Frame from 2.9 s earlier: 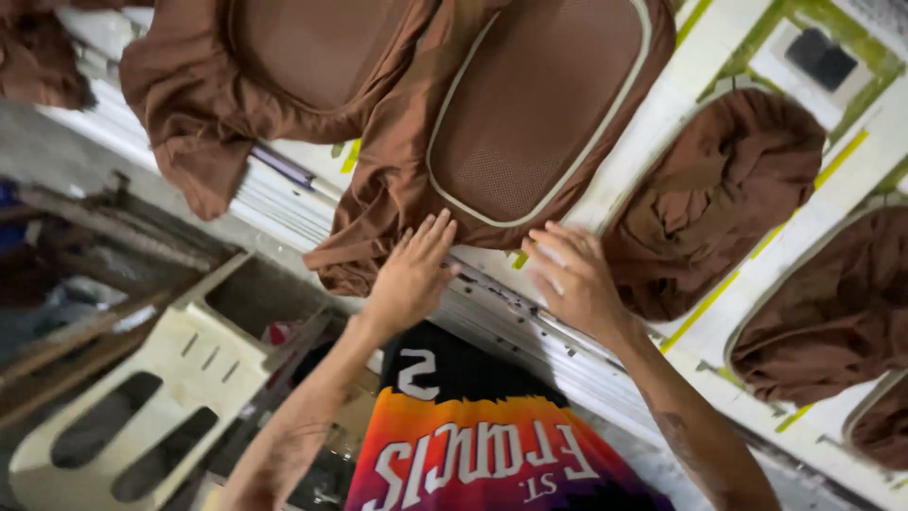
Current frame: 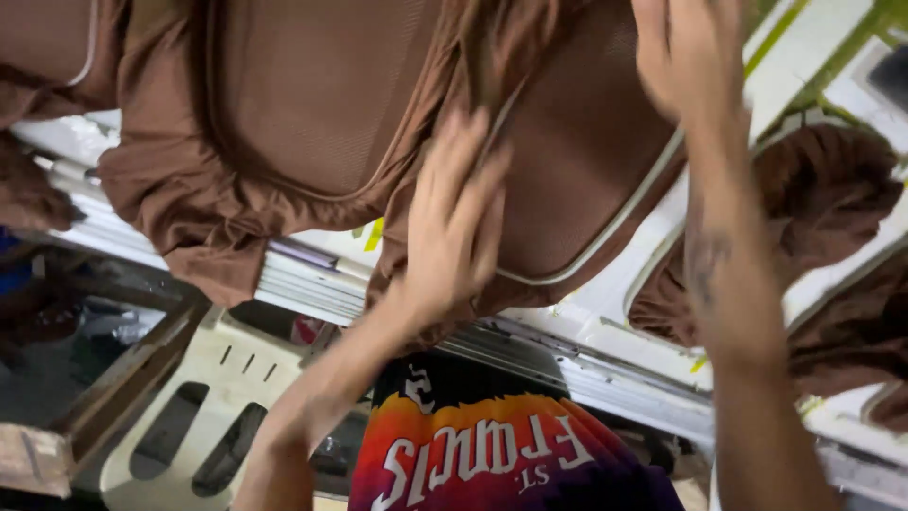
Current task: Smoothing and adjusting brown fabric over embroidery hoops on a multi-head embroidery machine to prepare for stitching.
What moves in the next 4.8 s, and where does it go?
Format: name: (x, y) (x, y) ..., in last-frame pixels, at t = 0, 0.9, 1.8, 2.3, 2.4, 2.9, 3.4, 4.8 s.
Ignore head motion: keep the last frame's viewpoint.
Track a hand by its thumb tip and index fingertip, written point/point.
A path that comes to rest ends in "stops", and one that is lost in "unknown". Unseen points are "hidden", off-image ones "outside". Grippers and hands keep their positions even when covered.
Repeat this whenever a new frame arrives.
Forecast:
brown hooped shirt: (567, 156) (558, 174) (552, 191) stops
brown hooped shirt: (794, 220) (794, 220) (692, 241) (702, 211) (716, 222) (742, 253) (735, 236) (694, 239)
left hand: (493, 190)/(503, 149) (493, 346)/(498, 302) (564, 270)/(538, 249) (745, 297)/(735, 272) (736, 298)/(728, 296) (726, 372)/(723, 356) (668, 385)/(656, 346) (644, 395)/(640, 342)

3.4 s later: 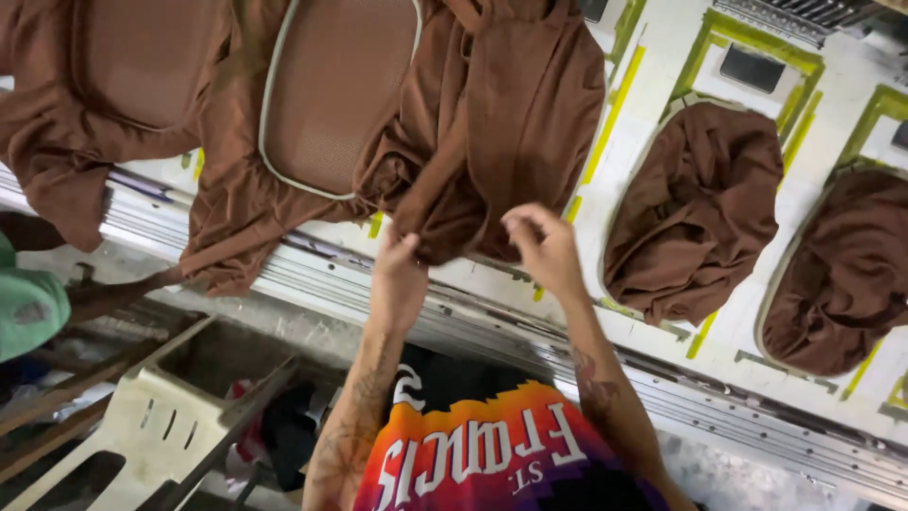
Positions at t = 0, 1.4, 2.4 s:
brown hooped shirt: (490, 128) (474, 148) (493, 167)
left hand: (424, 233)/(416, 207) (361, 207)/(393, 197) (395, 260)/(392, 227)
right hand: (503, 223)/(503, 215) (483, 159)/(496, 146) (592, 11)/outside

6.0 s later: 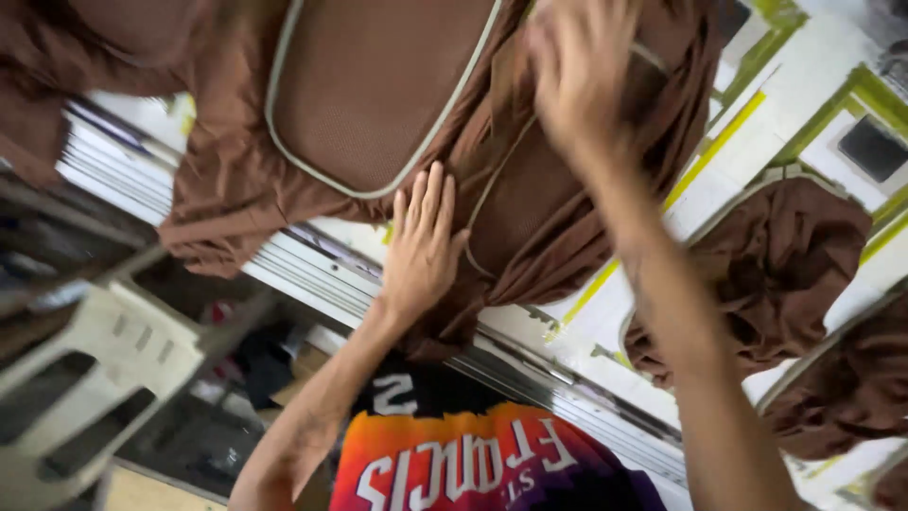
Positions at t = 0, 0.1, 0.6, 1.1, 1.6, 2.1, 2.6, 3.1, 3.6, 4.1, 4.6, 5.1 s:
brown hooped shirt: (553, 177) (589, 162) (576, 187) (555, 143) (575, 98) (573, 104) (586, 114) (578, 135) (584, 153) (591, 153) (588, 131) (585, 127)
left hand: (470, 222)/(457, 169) (476, 226)/(473, 178) (549, 180)/(560, 125) outside unknown

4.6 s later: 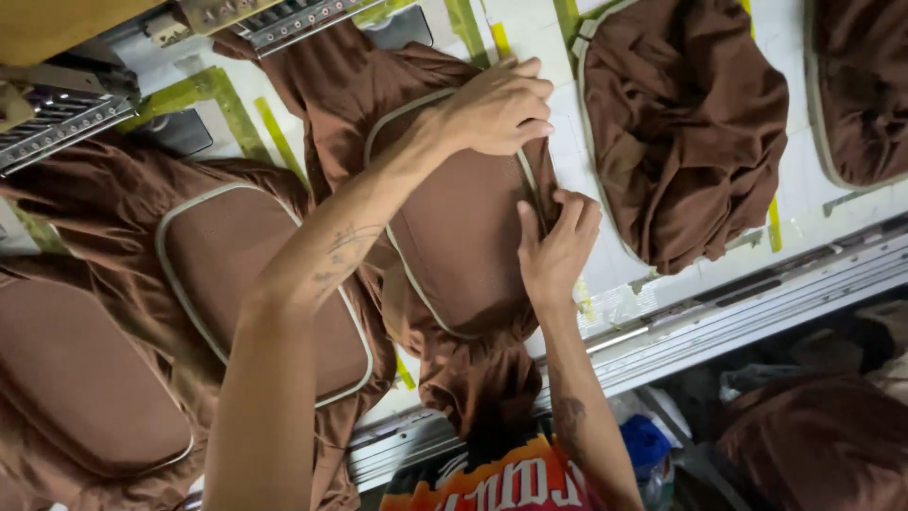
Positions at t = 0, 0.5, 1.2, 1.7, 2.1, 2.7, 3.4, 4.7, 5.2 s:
brown hooped shirt: (447, 220) (446, 213) (451, 230) (460, 233) (468, 231) (447, 226) (449, 225) (452, 239) (456, 239)
left hand: (554, 133)/(522, 136) (543, 135)/(552, 108) (561, 352)/(572, 334) (553, 345)/(557, 328) (558, 349)/(563, 315) (482, 114)/(480, 75) (426, 278)/(391, 270) (379, 229)/(314, 215) (353, 109)/(335, 84)
right hand: (539, 204)/(554, 198) (561, 208)/(552, 190) (577, 287)/(567, 285) (577, 297)/(567, 298) (595, 293)/(565, 289) (510, 104)/(498, 96) (372, 195)/(352, 199) (288, 199)/(280, 181) (360, 134)/(333, 100)

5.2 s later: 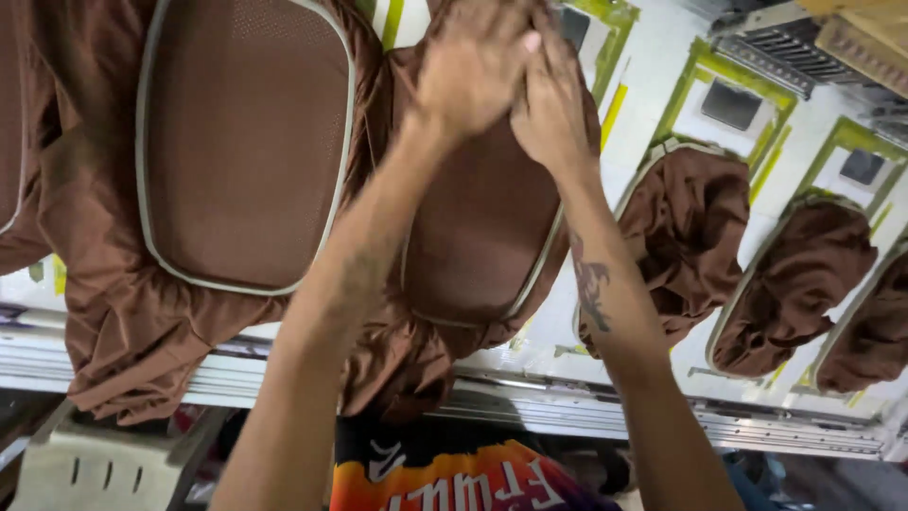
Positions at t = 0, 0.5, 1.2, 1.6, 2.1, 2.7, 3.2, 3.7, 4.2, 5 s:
brown hooped shirt: (475, 213) (479, 210) (481, 196) (488, 201) (495, 216) stops
brown hooped shirt: (678, 248) (678, 248) (678, 248) (678, 248) (678, 248) (678, 248) (680, 261) (682, 282) (655, 228) (689, 276)
left hand: (536, 37)/(529, 0) (506, 56)/(500, 59) (440, 350)/(424, 311) (445, 376)/(431, 335) (493, 485)/(485, 447) (464, 384)/(454, 358) (670, 330)/(651, 301) (594, 397)/(563, 380) (595, 325)/(583, 307) (686, 385)/(655, 353)
right hand: (517, 62)/(526, 12) (538, 85)/(547, 48) (507, 374)/(528, 336) (509, 386)/(527, 345) (458, 402)/(467, 362) (650, 351)/(685, 335) (759, 357)/(756, 352) (902, 271)/outside (834, 196)/(824, 183) (663, 447)/(663, 446)

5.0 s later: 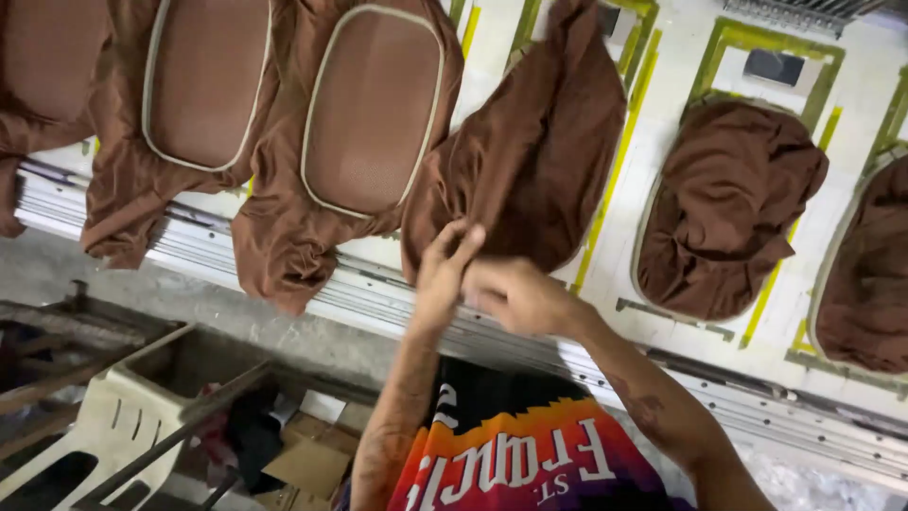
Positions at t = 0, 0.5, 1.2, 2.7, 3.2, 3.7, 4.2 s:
brown hooped shirt: (522, 163) (501, 194) (506, 190) (507, 205) (504, 193) (505, 181) (516, 167)
left hand: (480, 227)/(474, 219) (444, 288)/(435, 289) (429, 269)/(430, 258) (412, 304)/(410, 286) (459, 252)/(465, 229) (502, 123)/(490, 71) (472, 79)/(464, 58)
right hand: (467, 299)/(469, 300) (554, 98)/(557, 70) (494, 235)/(499, 235) (497, 316)/(511, 296) (554, 184)/(558, 161) (561, 45)/(564, 21) (585, 91)/(563, 53)

